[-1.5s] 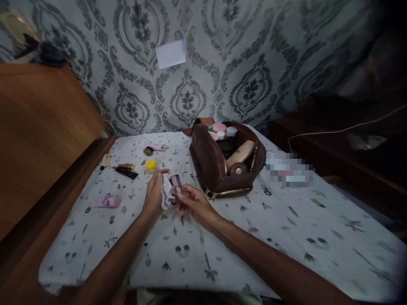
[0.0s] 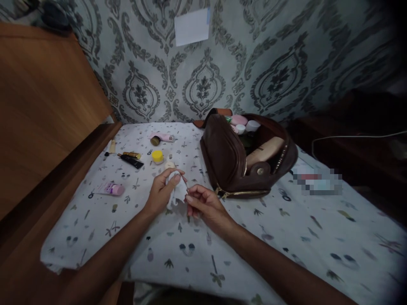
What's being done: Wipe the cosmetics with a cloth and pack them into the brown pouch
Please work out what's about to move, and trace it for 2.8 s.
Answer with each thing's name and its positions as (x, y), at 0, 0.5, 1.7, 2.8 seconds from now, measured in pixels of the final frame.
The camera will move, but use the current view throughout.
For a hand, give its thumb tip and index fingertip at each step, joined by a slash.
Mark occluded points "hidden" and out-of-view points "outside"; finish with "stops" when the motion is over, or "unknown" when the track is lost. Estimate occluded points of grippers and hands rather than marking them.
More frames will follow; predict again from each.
small flat pink cosmetic case: (184, 183) (190, 183) (201, 181) (198, 182)
left hand: (183, 175)/(184, 174) (188, 180)/(190, 174) (190, 179)/(189, 181) (188, 180)/(186, 179)
right hand: (186, 196)/(187, 195) (185, 196)/(186, 194) (206, 182)/(200, 181) (201, 181)/(198, 175)

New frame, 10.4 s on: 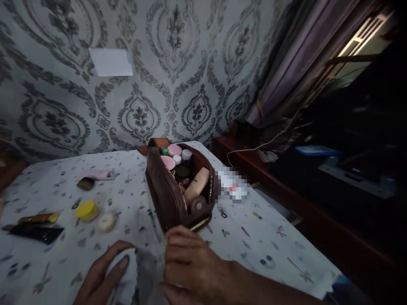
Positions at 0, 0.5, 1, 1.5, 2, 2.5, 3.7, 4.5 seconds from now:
white wiping cloth: hidden (79, 253) (57, 231) (43, 217) (47, 214) hidden (69, 229) (108, 247)
small jar with yellow lid: (87, 211) (87, 211) (87, 211) (87, 211) (87, 211) (87, 211) (82, 215) (142, 232)
right hand: (160, 282)/(173, 290) (94, 279)/(95, 273) (105, 279)/(105, 277) (104, 285)/(104, 281) (111, 283)/(107, 279) (106, 285)/(105, 281) (107, 279)/(106, 256) (124, 245)/(132, 232)

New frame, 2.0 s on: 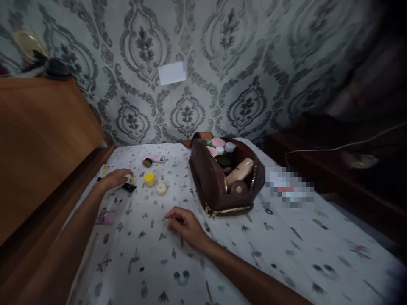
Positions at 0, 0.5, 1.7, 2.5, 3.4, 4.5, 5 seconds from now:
white wiping cloth: (128, 178) hidden (143, 186) (165, 202) (146, 192) (162, 224) (159, 227)
small jar with yellow lid: (149, 179) (149, 179) (148, 180) (186, 200) (176, 205) (171, 210) (169, 211)
left hand: (124, 179)/(131, 175) (120, 191)/(133, 186) (152, 185)/(149, 178) (168, 201)/(170, 192) (150, 194)/(148, 184) (162, 196)/(168, 191) (168, 199)/(168, 206)
right hand: (167, 222)/(164, 220) (165, 221)/(163, 220) (166, 218)/(164, 206) (176, 202)/(180, 199) (176, 203)/(174, 200) (172, 213)/(170, 203) (165, 221)/(168, 202)

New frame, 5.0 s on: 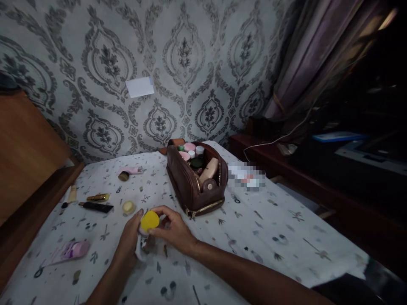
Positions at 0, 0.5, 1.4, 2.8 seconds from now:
white wiping cloth: (141, 241) (141, 243) (143, 219) (142, 235)
left hand: (147, 209)/(149, 216) (142, 209)/(144, 219) (146, 218)/(147, 208) (140, 210)/(153, 218)
right hand: (146, 233)/(148, 212) (145, 236)/(150, 216) (147, 223)/(147, 228) (145, 231)/(149, 213)

